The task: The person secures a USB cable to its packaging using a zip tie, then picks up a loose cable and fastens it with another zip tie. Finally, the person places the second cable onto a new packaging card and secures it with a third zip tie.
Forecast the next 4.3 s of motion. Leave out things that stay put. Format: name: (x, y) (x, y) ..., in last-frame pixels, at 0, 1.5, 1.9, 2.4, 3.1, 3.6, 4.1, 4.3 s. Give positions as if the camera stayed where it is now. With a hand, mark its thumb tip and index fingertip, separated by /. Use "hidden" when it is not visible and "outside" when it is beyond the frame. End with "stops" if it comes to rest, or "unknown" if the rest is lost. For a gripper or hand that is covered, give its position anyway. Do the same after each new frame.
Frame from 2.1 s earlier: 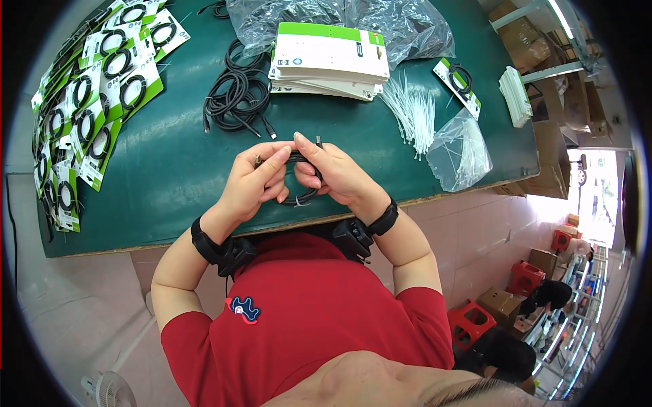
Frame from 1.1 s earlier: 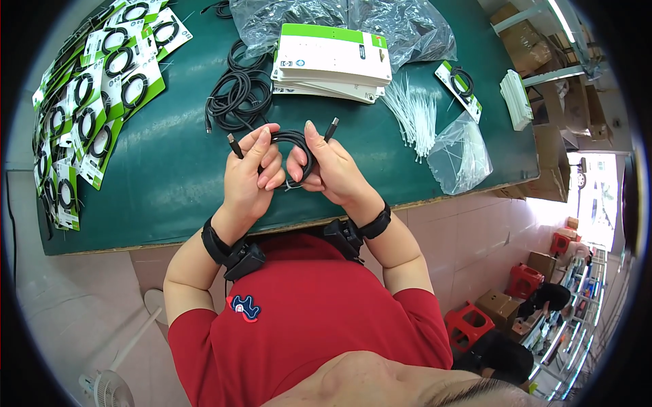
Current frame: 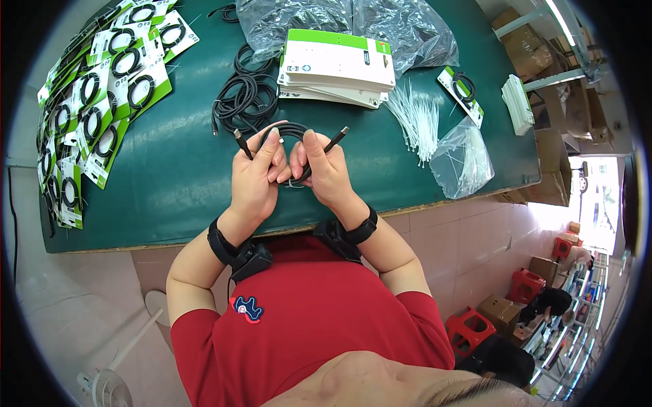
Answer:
coiled black USB cable: (288, 154) (310, 178) (376, 126) (415, 118) (287, 186) stops
green and white packaging card: (338, 57) (338, 57) (343, 56) (331, 71) (296, 185) (295, 189) (296, 185) (299, 185)
left hand: (271, 132)/(285, 127) (306, 136)/(324, 141) (330, 81)/(343, 56) (303, 95)/(329, 74) (286, 219)/(288, 212) (284, 223)/(290, 216) (277, 217)/(287, 208) (277, 216)/(286, 207)
right hand: (311, 129)/(303, 161) (337, 209)/(323, 198) (382, 161)/(379, 150) (404, 147)/(412, 138) (299, 212)/(294, 204) (308, 209)/(305, 202) (323, 194)/(321, 185) (387, 151)/(388, 143)

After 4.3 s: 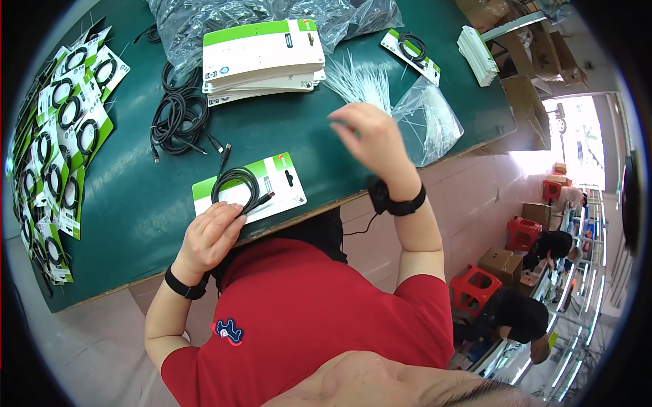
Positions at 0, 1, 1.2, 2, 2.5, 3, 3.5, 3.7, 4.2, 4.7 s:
coiled black USB cable: (235, 191) (224, 177) (219, 178) hidden hidden hidden hidden hidden hidden hidden
green and white packaging card: (250, 190) (239, 179) (227, 185) (232, 196) (246, 214) (247, 214) (247, 224) (251, 231) (259, 240) (259, 237)
white zip tie: hidden (319, 107) (318, 105) (281, 182) (235, 169) (237, 174) (225, 206) hidden hidden hidden
left hand: (235, 227)/(241, 216) (216, 205)/(218, 198) (205, 200)/(204, 192) (211, 193)/(212, 185) (229, 199)/(232, 192) (234, 200)/(236, 193) (234, 208)/(236, 201) (237, 217)/(240, 209) (252, 231)/(251, 219) (252, 226)/(250, 218)
right hand: (333, 133)/(333, 124) (340, 131)/(325, 121) (318, 141)/(306, 129) (287, 167)/(305, 163) (232, 156)/(246, 147) (235, 158)/(244, 151) (233, 207)/(230, 202) (245, 217)/(236, 214) (264, 227)/(251, 224) (272, 221)/(254, 222)

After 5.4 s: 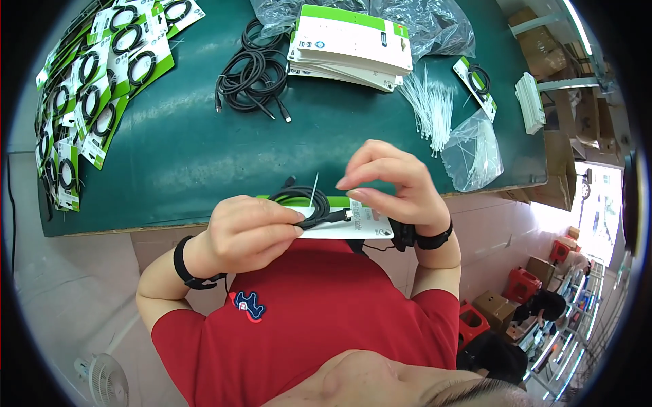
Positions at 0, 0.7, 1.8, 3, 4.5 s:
coiled black USB cable: (298, 206) (301, 205) (298, 191) (304, 187) hidden
green and white packaging card: (324, 218) (319, 215) (326, 217) (325, 204) (311, 154)
white zip tie: (314, 190) (318, 206) (310, 205) (316, 201) (301, 155)
left hand: (288, 230)/(293, 229) (291, 228)/(299, 226) (293, 216)/(299, 208) (300, 204)/(306, 195) (288, 158)/(284, 150)
right hand: (352, 199)/(344, 188) (327, 205)/(326, 199) (327, 200)/(320, 191) (334, 195)/(326, 190) (315, 177)/(314, 170)

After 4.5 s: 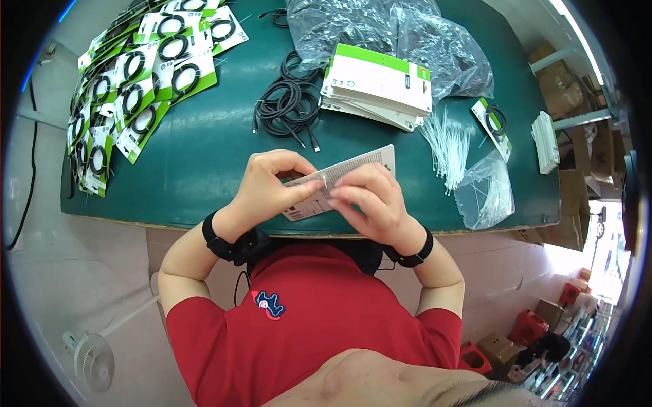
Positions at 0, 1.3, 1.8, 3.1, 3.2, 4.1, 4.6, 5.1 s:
coiled black USB cable: hidden hidden (316, 173) (325, 202) (327, 201) (324, 203) stops
green and white packaging card: (335, 183) (334, 191) (336, 179) (335, 203) (335, 203) (331, 205) stops
white zip tie: (326, 183) (321, 192) (318, 202) (337, 236) (337, 238) (338, 238) (333, 239) (332, 239)
left hand: (315, 184)/(311, 177) (312, 196)/(312, 185) (303, 192)/(305, 182) (322, 237)/(331, 228) (323, 236)/(331, 227) (317, 227)/(320, 219) (312, 200)/(313, 184) (311, 198)/(314, 183)
right hand: (336, 204)/(336, 197) (327, 202)/(329, 196) (329, 225)/(328, 217) (394, 249)/(391, 242) (373, 235)/(371, 224) (338, 229)/(335, 215) (331, 201)/(334, 186) (330, 193)/(329, 188)

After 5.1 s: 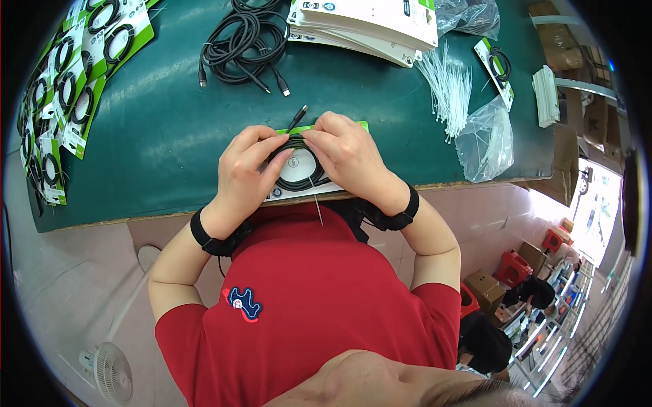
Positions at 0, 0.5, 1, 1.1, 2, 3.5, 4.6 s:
coiled black USB cable: (296, 162) (295, 168) (297, 167) (297, 168) (302, 162) (303, 164) (299, 185)
green and white packaging card: (308, 162) (308, 165) (309, 164) (310, 165) (312, 161) (311, 166) (313, 183)
white zip tie: (316, 201) (314, 209) (315, 206) (315, 206) (322, 204) (323, 203) (313, 220)
left hand: (284, 153)/(285, 136) (288, 154)/(288, 143) (288, 154)/(288, 143) (287, 155)/(288, 142) (282, 154)/(287, 144) (289, 150)/(294, 137) (292, 166)/(295, 154)
right hand: (308, 145)/(305, 139) (309, 156)/(315, 149) (310, 149)/(319, 145) (309, 147)/(317, 143) (333, 178)/(322, 171) (321, 138)/(315, 129) (366, 212)/(365, 209)

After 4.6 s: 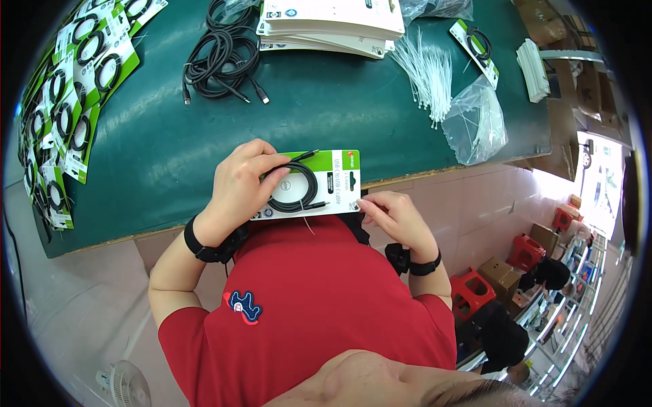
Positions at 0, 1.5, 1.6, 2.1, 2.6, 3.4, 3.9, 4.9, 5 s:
coiled black USB cable: (290, 187) (284, 173) (285, 176) (285, 185) (286, 186) (283, 194) (288, 192) (277, 174) (278, 172)
green and white packaging card: (304, 184) (298, 161) (299, 164) (298, 174) (304, 176) (305, 181) (308, 177) (289, 167) (289, 165)
white zip tie: (307, 220) (308, 188) (309, 190) (308, 195) (309, 190) hidden hidden (313, 199) (312, 201)
white zip tie: hidden hidden (427, 78) (419, 98) (311, 121) (294, 141) (285, 206) (282, 179) (292, 177)
left hand: (282, 170)/(283, 158) (262, 178)/(269, 169) (262, 179)/(269, 170) (262, 187)/(269, 181) (266, 193)/(276, 187) (265, 201)/(277, 192) (264, 195)/(274, 190) (269, 162)/(268, 148) (269, 159)/(265, 143)
right hand: (361, 208)/(360, 205) (438, 99)/(435, 95) (443, 94)/(442, 91) (459, 84)/(458, 82) (329, 72)/(330, 73) (296, 102)/(301, 104) (277, 152)/(284, 152) (292, 186)/(286, 184) (297, 178)/(291, 176)

